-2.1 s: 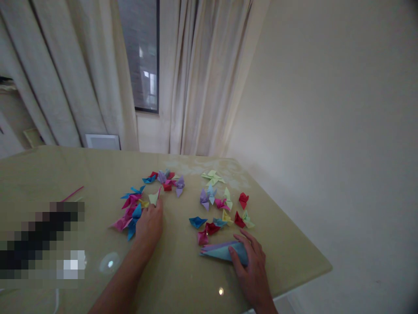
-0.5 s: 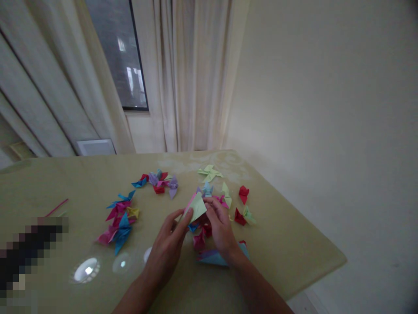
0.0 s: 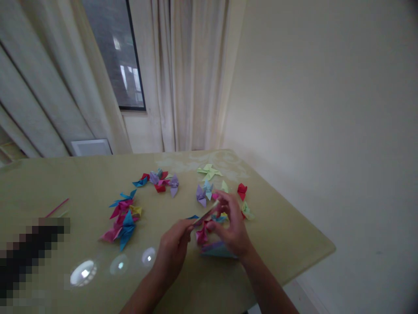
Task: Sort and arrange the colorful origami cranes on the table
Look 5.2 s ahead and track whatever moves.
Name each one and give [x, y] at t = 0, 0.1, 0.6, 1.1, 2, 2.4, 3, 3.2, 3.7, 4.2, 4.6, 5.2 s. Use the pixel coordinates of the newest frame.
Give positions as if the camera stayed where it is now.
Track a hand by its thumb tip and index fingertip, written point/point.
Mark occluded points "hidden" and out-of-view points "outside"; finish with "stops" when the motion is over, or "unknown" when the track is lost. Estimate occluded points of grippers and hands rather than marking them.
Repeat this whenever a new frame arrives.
pink folded paper triangle: [205, 217] [219, 230] [236, 249] [225, 252] [226, 260] stops
light green folded paper triangle: [208, 212] [222, 221] [249, 244] hidden hidden hidden hidden hidden hidden hidden hidden hidden
blue origami piece: [126, 231] [126, 231] [126, 231] [126, 231] [164, 191] [178, 191] [189, 184] [192, 179] [193, 187] [193, 192] [193, 197] [193, 197]
light pink origami piece: [111, 235] [111, 235] [111, 235] [111, 235] [159, 213] [170, 207] [170, 207] [170, 207] [169, 203] [166, 200] [168, 198] [171, 194]
left hand: [192, 227]/[201, 222] [203, 234]/[213, 238] [215, 254]/[223, 246] [204, 251]/[222, 241] [160, 186]/[164, 186] [177, 187]/[182, 183] [181, 187]/[184, 174] [172, 196]/[174, 193] [168, 204]/[169, 204] [166, 202]/[167, 204] [161, 207]/[164, 208] [176, 185]/[176, 188]
right hand: [206, 221]/[215, 194] [217, 228]/[220, 218] [237, 242]/[237, 225] [226, 261]/[223, 242] [240, 265]/[233, 234] [204, 197]/[201, 190] [192, 188]/[189, 188] [197, 183]/[194, 184] [196, 190]/[193, 188] [202, 196]/[195, 198] [195, 198]/[193, 201] [193, 192]/[192, 191]

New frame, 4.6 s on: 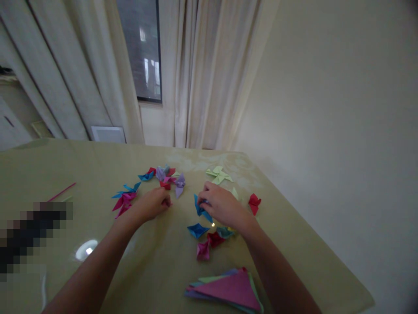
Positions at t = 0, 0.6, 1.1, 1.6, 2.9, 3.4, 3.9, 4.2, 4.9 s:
light pink origami piece: [171, 201] [175, 199] [195, 203] [213, 203] hidden [222, 214] stops
yellow origami piece: [142, 207] [142, 207] [142, 207] [142, 207] [201, 214] [202, 241] stops
blue origami crane: [128, 190] [128, 190] [128, 190] [128, 190] [128, 190] [154, 189] [205, 198] [206, 193] [225, 194]
magenta origami crane: [125, 200] [125, 200] [125, 200] [125, 200] [125, 200] [145, 190] [189, 202] [191, 200] [184, 195]
left hand: [164, 206]/[167, 208] [183, 187]/[182, 190] [193, 185]/[195, 179] [196, 205]/[202, 203] [161, 198]/[163, 190] [156, 194]/[158, 188] [198, 206]/[204, 193] [201, 202]/[204, 188] [197, 190]/[192, 192]
right hand: [202, 204]/[199, 207] [199, 197]/[198, 196] [200, 194]/[195, 190] [222, 200]/[219, 202] [209, 211]/[210, 212] [209, 203]/[210, 210] [200, 186]/[196, 185] [203, 187]/[203, 183] [227, 190]/[223, 190]

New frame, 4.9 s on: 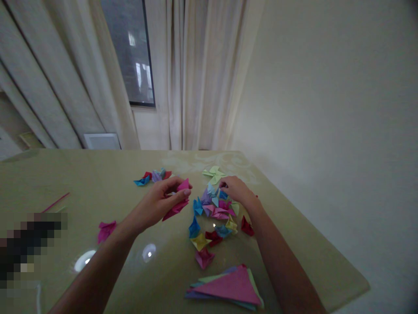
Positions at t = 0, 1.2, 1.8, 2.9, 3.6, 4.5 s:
magenta origami crane: [178, 197] [197, 191] [192, 185] [192, 189] [199, 181] hidden
magenta origami piece: [106, 230] [106, 230] [106, 230] [106, 230] [147, 219] [186, 194]
left hand: [191, 191]/[188, 194] [192, 200]/[199, 177] [191, 193]/[195, 181] [186, 189]/[193, 186] [146, 214]/[151, 210] [188, 191]/[186, 184]
right hand: [224, 189]/[220, 190] [201, 181]/[201, 171] [203, 184]/[201, 188] [203, 187]/[197, 188] [203, 181]/[198, 181] [188, 195]/[186, 190]

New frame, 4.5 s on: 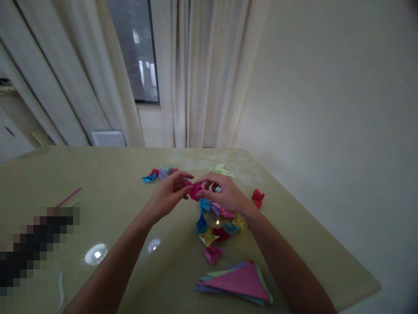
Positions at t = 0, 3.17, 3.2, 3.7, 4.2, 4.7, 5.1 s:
magenta origami piece: [195, 190] [193, 196] [193, 196] [199, 189] [203, 186] [195, 191] [189, 208]
lavender origami piece: [183, 184] [183, 184] [183, 184] [183, 184] [183, 184] [183, 184] [184, 167]
right hand: [196, 192]/[194, 187] [192, 195]/[191, 194] [192, 195]/[191, 194] [197, 185]/[197, 185] [204, 182]/[200, 183] [200, 194]/[194, 194] [193, 206]/[191, 206]

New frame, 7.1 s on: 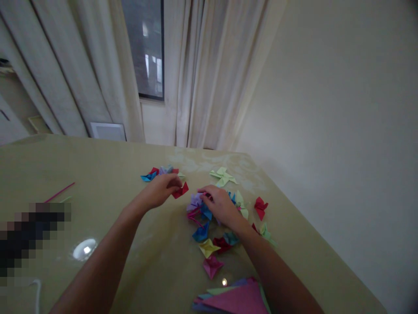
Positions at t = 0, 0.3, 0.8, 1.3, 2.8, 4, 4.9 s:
red origami piece: [180, 190] [195, 193] [214, 224] [232, 269] stops
small magenta origami boat: [178, 184] [178, 184] [178, 184] [181, 184] [182, 204] [189, 220] [189, 220]
blue origami boat: [148, 177] [148, 177] [148, 177] [148, 177] [155, 182] [206, 184] [221, 200]
left hand: [180, 188]/[181, 189] [198, 189]/[196, 190] [173, 187]/[174, 177] [179, 182]/[177, 182] [154, 185]/[156, 180] [195, 179]/[193, 176] [176, 185]/[176, 173]
right hand: [201, 195]/[196, 192] [201, 189]/[199, 187] [218, 210]/[225, 217] [213, 201]/[215, 202] [191, 204]/[188, 204] [212, 185]/[209, 185] [231, 197]/[227, 198]

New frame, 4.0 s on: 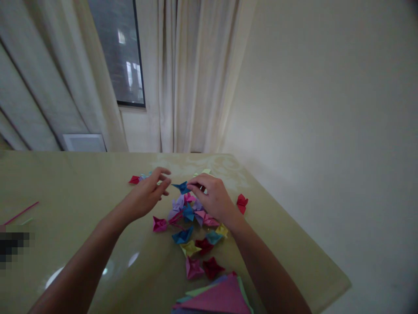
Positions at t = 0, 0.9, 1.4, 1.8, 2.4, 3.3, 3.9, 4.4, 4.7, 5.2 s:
blue origami boat: [182, 187] [200, 201] hidden hidden hidden hidden hidden hidden hidden hidden
lavender origami crane: [144, 179] [144, 179] [143, 182] [168, 177] [193, 179] [190, 179] [195, 176] [187, 181] [193, 186] [191, 195]
left hand: [171, 183]/[172, 181] [157, 192]/[157, 180] [156, 190]/[157, 187] [168, 173]/[163, 171] [186, 182]/[185, 176] [187, 179]/[187, 175] [189, 177]/[192, 174] [187, 176]/[189, 181] [163, 179]/[169, 174] [163, 193]/[167, 187]
right hand: [188, 187]/[185, 187] [210, 196]/[206, 198] [200, 206]/[196, 210] [188, 188]/[187, 180] [190, 183]/[190, 176] [190, 183]/[190, 174] [190, 184]/[193, 170] [192, 180]/[195, 179] [196, 184]/[197, 184] [192, 191]/[190, 192]

